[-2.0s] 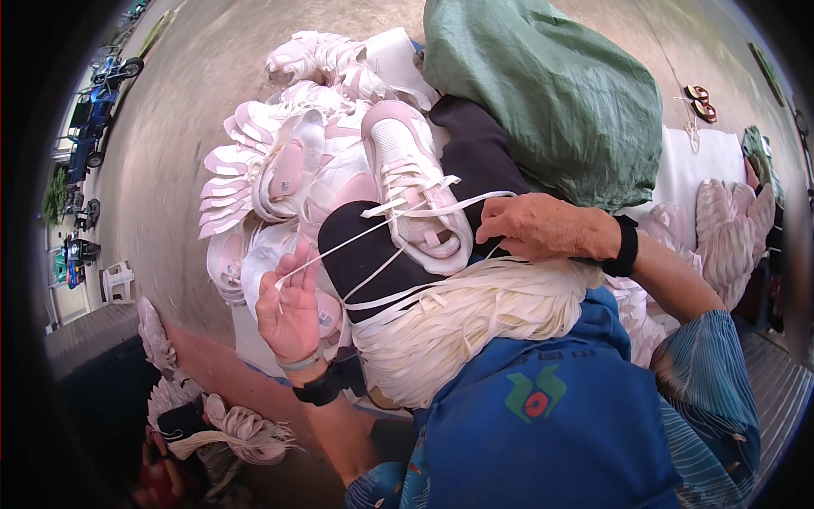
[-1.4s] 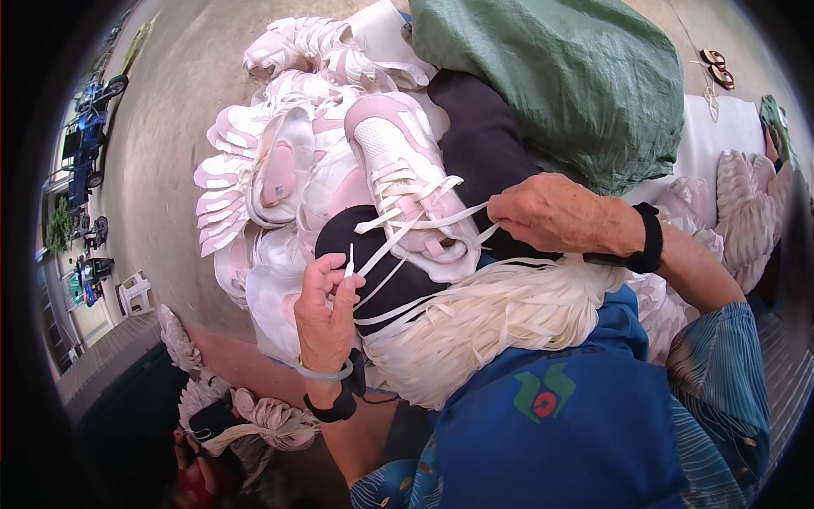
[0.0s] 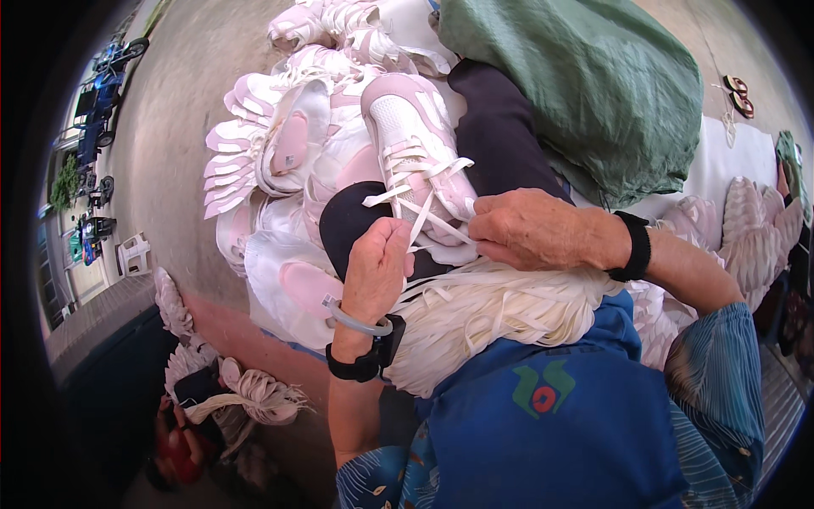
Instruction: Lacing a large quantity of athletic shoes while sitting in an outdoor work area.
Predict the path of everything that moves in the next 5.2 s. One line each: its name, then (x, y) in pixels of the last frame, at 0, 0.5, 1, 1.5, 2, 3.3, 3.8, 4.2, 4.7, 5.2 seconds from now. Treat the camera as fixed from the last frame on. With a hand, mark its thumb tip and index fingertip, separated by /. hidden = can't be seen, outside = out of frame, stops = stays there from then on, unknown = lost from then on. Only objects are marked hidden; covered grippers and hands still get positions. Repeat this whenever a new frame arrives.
white shoelace: (424, 204) (422, 201) (422, 185) (412, 189) (417, 187) (419, 192) (419, 193) (419, 185) stops
left hand: (406, 224)/(415, 236) (420, 222)/(432, 222) (446, 231)/(448, 213) (449, 236)/(459, 229) (445, 234)/(449, 226) (343, 218)/(339, 218) (367, 263)/(375, 253) (354, 231)/(357, 220) (383, 222)/(384, 212) (381, 226)/(382, 219)
right hand: (485, 250)/(491, 239) (491, 259)/(489, 249) (433, 210)/(450, 211) (428, 249)/(446, 256) (430, 232)/(448, 220) (551, 177)/(547, 164) (529, 230)/(531, 224) (510, 211)/(509, 207) (475, 174)/(476, 169) (477, 190)/(481, 184)

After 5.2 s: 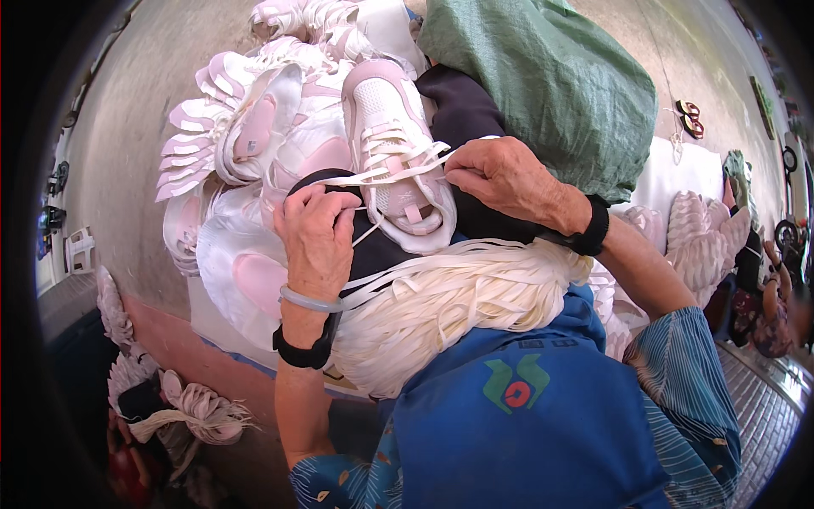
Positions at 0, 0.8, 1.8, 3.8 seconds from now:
left hand: (350, 211)/(352, 204) (350, 221)/(348, 212) (345, 224)/(341, 215) (354, 193)/(350, 192)
right hand: (454, 177)/(456, 174) (458, 185)/(462, 180) (464, 198)/(472, 198) (436, 180)/(452, 181)

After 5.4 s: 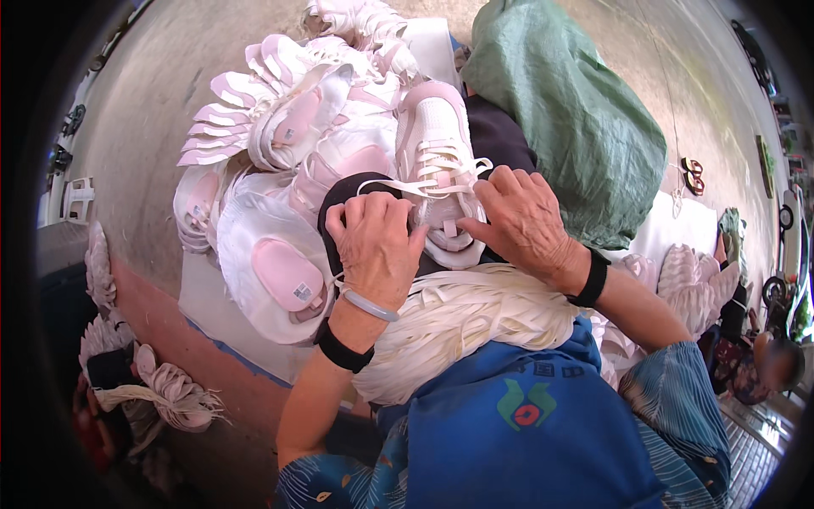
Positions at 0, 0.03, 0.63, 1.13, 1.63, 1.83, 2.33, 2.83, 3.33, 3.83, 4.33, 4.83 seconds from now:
white shoelace: (440, 183) (439, 183) (439, 181) (439, 173) (439, 175) (430, 149) (430, 166) (415, 177) (420, 164) (406, 176) (434, 166) (437, 164)
left hand: (416, 227)/(408, 207) (418, 226)/(409, 206) (413, 215)/(408, 202) (427, 211)/(430, 201) (429, 179)/(425, 175) (427, 129)/(417, 126) (402, 147)/(393, 145) (408, 192)/(395, 185) (399, 146)/(397, 146) (392, 166)/(388, 167) (425, 186)/(408, 181) (421, 170)/(411, 172)
right hand: (472, 214)/(486, 199) (471, 218)/(485, 201) (481, 219)/(471, 200) (459, 222)/(457, 207) (450, 152)/(446, 175) (434, 130)/(432, 144) (428, 102)/(427, 108) (429, 174)/(438, 170) (425, 180)/(438, 174) (389, 157)/(397, 160) (450, 174)/(466, 163) (452, 197)/(456, 189)

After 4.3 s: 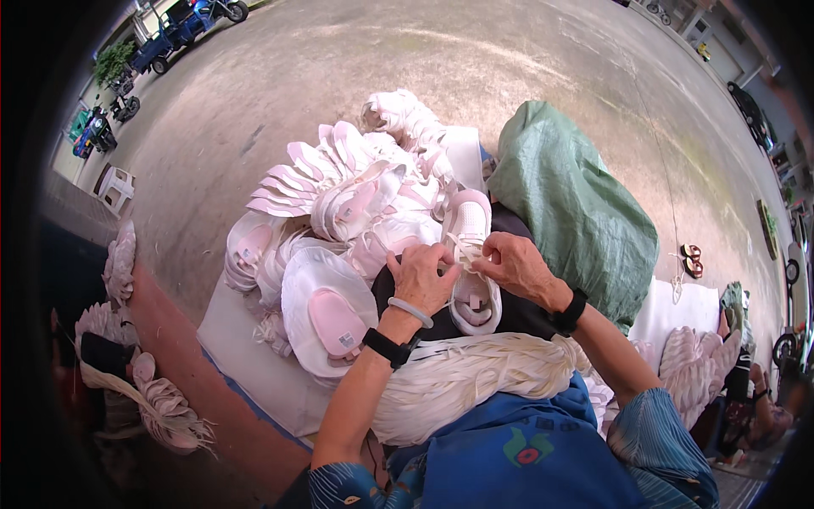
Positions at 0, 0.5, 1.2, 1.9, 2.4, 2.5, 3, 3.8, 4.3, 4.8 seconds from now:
left hand: (459, 269)/(446, 265) (456, 258)/(448, 259) (459, 238)/(454, 236) (454, 260)/(449, 249) (415, 271)/(412, 253) (411, 280)/(409, 258) (410, 286)/(409, 263) unknown
right hand: (479, 261)/(490, 255) (478, 280)/(482, 275) (500, 280)/(502, 264) (488, 292)/(488, 274) unknown

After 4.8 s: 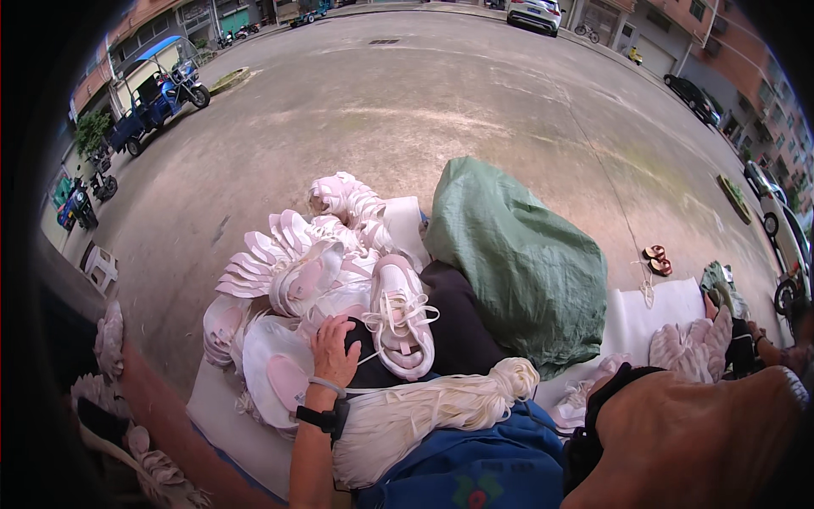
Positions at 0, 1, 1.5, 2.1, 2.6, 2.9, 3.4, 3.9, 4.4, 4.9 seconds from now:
left hand: (357, 347)/(352, 327) (375, 326)/(368, 318) (378, 333)/(371, 325) (379, 324)/(370, 313) (374, 318)/(368, 316) (371, 310)/(368, 310) (372, 315)/(366, 315) (378, 321)/(371, 323) (364, 318)/(362, 315) (359, 319)/(358, 312)
right hand: (737, 441)/(718, 471) (414, 325)/(412, 316) (406, 327)/(411, 319) (405, 296)/(408, 289) (403, 318)/(405, 306) (399, 301)/(401, 294) (401, 333)/(407, 319) (409, 311)/(414, 309) (413, 314)/(419, 314) (410, 318)/(416, 308)

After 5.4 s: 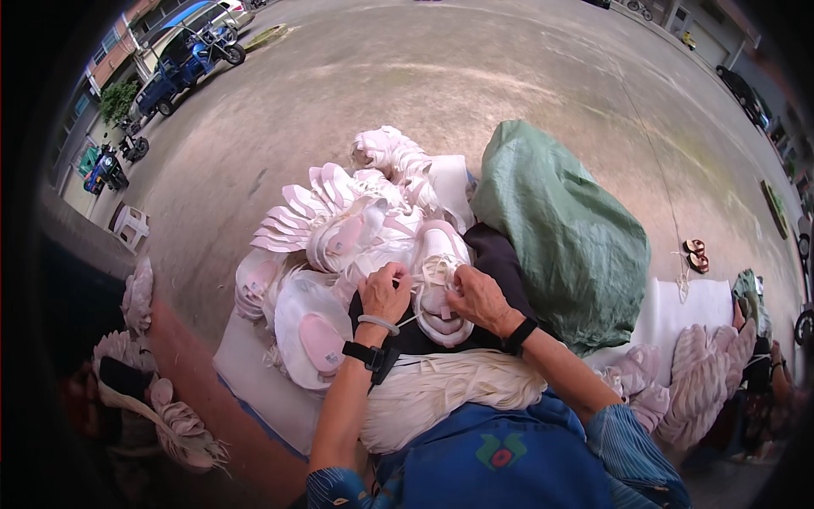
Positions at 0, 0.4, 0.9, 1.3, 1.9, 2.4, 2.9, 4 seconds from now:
left hand: (408, 278)/(403, 273) (426, 280)/(419, 274) (423, 280)/(419, 275) (447, 281)/(437, 283) (441, 280)/(434, 281) (436, 276)/(427, 272) (436, 300)/(433, 289) (447, 337)/(444, 330)
right hand: (449, 293)/(458, 283) (450, 295)/(459, 285) (464, 296)/(468, 284) (462, 292)/(463, 289) (472, 290)/(474, 292) (479, 282)/(478, 281) (459, 289)/(465, 275) (471, 291)/(480, 286)

